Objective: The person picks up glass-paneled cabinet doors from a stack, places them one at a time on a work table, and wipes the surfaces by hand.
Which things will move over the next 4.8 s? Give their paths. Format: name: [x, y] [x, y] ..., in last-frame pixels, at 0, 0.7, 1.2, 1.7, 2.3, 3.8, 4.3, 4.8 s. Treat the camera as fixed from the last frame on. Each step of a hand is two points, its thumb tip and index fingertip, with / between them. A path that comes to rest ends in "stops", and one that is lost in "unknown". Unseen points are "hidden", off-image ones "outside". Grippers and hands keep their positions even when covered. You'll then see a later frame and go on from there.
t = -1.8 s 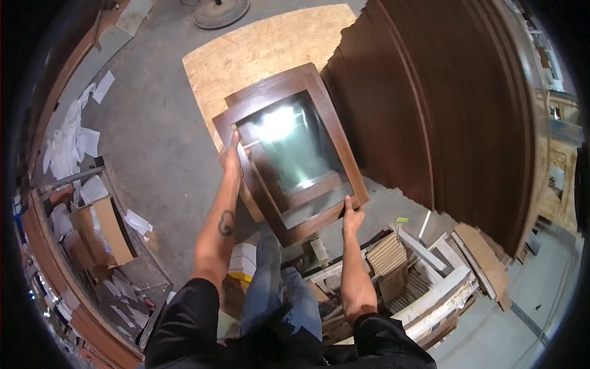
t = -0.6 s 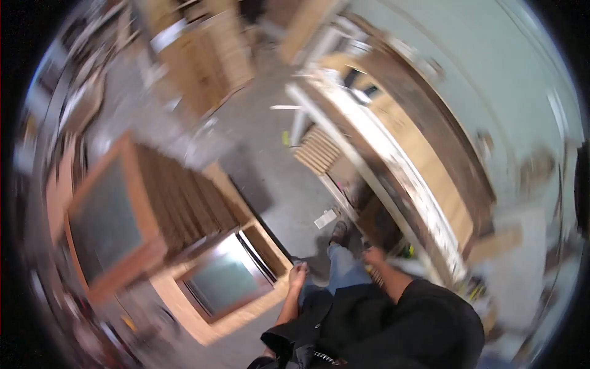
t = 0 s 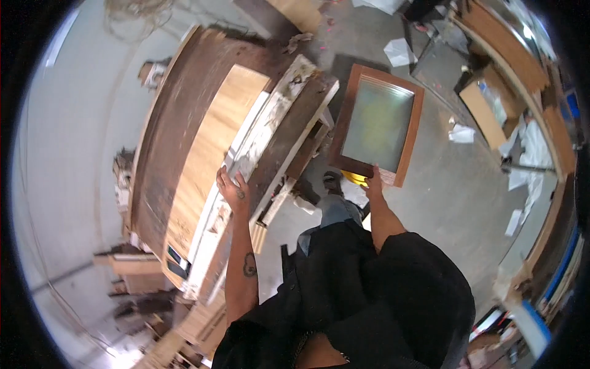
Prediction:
wooden cabinet door with glass panel: [378, 125] [384, 130] [411, 115] [335, 134] [165, 164] [169, 159] [169, 158] [190, 151]
left hand: [238, 171]/[224, 166] [239, 168]/[227, 164] [235, 175]/[232, 169] [177, 184]/[187, 173] [161, 194]/[170, 199] [163, 185]/[157, 194] [162, 184]/[157, 196] unknown
right hand: [376, 165]/[371, 170] [381, 181]/[381, 182] [443, 128]/[440, 122] [455, 269]/[489, 156] [178, 115]/[187, 101] [188, 111]/[188, 95] stops

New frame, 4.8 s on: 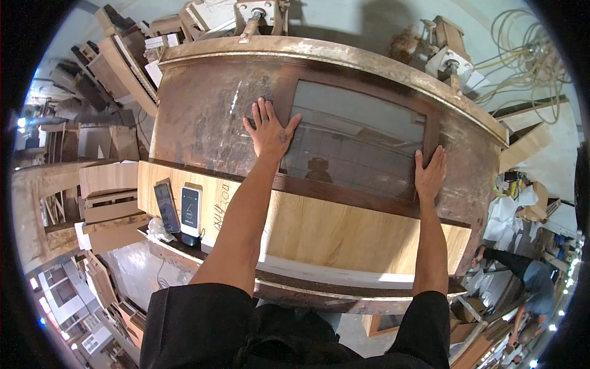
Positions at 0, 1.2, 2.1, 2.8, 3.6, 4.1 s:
wooden cabinet door with glass panel: [354, 141] [355, 138] [354, 141] [356, 134] outside outside
right hand: [419, 153]/[442, 147] [418, 152]/[442, 147] [415, 153]/[439, 149] [420, 152]/[435, 146] [321, 242]/[287, 230] [227, 364]/[228, 355]

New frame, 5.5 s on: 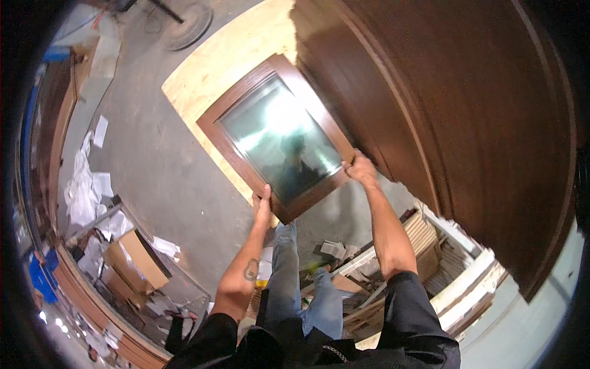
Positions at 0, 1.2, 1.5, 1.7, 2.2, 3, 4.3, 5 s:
wooden cabinet door with glass panel: hidden [256, 275] [248, 268] [238, 283] [185, 339] [378, 351] [397, 337] [399, 334]
left hand: [266, 186]/[261, 188] [359, 354]/[371, 359] [349, 353]/[364, 354] [348, 355]/[361, 355] [391, 358]/[386, 352] [426, 347]/[428, 333] [431, 335]/[443, 329] [435, 332]/[446, 326]
right hand: [344, 164]/[355, 152] [270, 285]/[277, 275] [262, 278]/[264, 273] [236, 308]/[237, 301] outside outside [374, 364]/[371, 368] [378, 362]/[375, 367]

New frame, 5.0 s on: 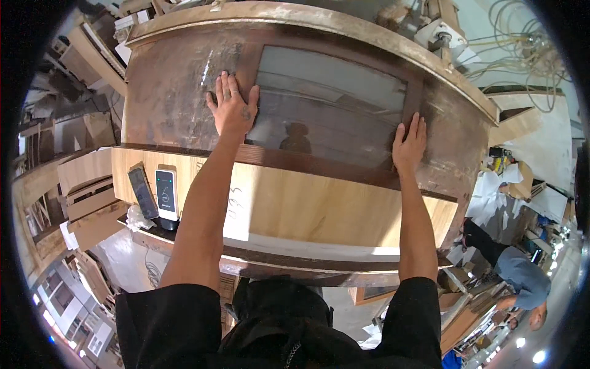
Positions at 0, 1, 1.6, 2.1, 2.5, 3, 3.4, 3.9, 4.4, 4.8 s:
wooden cabinet door with glass panel: [328, 108] [327, 103] [327, 103] [326, 102] [330, 99] [330, 99] [330, 101] [329, 102] [309, 103] [294, 178]

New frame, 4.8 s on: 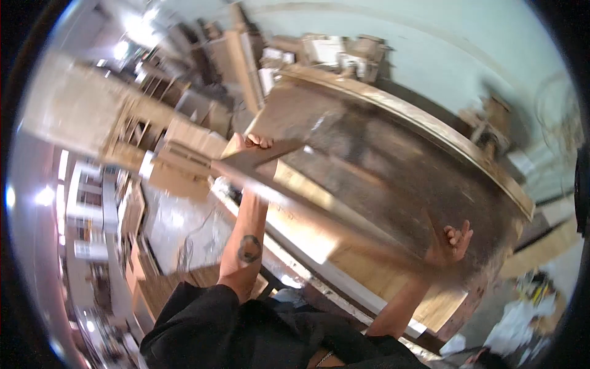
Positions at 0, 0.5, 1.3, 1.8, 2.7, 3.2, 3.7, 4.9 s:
wooden cabinet door with glass panel: [341, 208] [224, 237] [256, 331] [255, 323] hidden hidden hidden hidden
wooden cabinet door with glass panel: [346, 338] [346, 338] [346, 338] [346, 338] [346, 338] outside outside [374, 205]
left hand: [239, 135]/[258, 142] [125, 277]/[129, 246] outside/[259, 366] [269, 343]/[279, 343] [287, 265]/[288, 260] [362, 301]/[377, 288] [316, 300]/[323, 292] [354, 174]/[354, 181]
right hand: [467, 238]/[460, 223] [326, 227]/[316, 202] [235, 308]/[240, 301] [256, 299]/[263, 291] [325, 338]/[330, 338] [355, 342]/[351, 335] outside [457, 307]/[471, 306]

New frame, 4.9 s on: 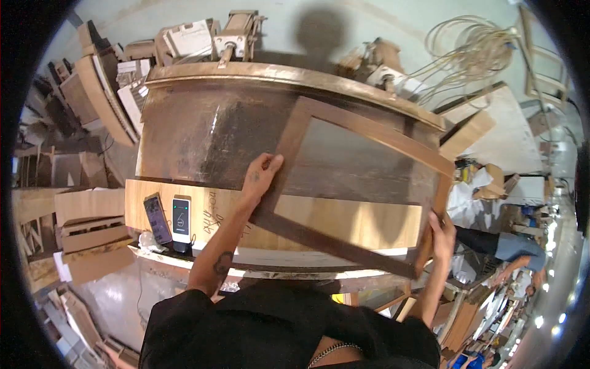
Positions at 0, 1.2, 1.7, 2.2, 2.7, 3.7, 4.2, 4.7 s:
wooden cabinet door with glass panel: [355, 184] [309, 152] stops
left hand: [282, 160]/[280, 166] [259, 129]/[235, 122] [259, 128]/[236, 120] [260, 128]/[236, 119] [259, 127]/[236, 119] [259, 124]/[234, 116] [259, 125]/[235, 118] [261, 127]/[238, 119]
right hand: [431, 216]/[437, 209] [365, 148]/[379, 140] stops

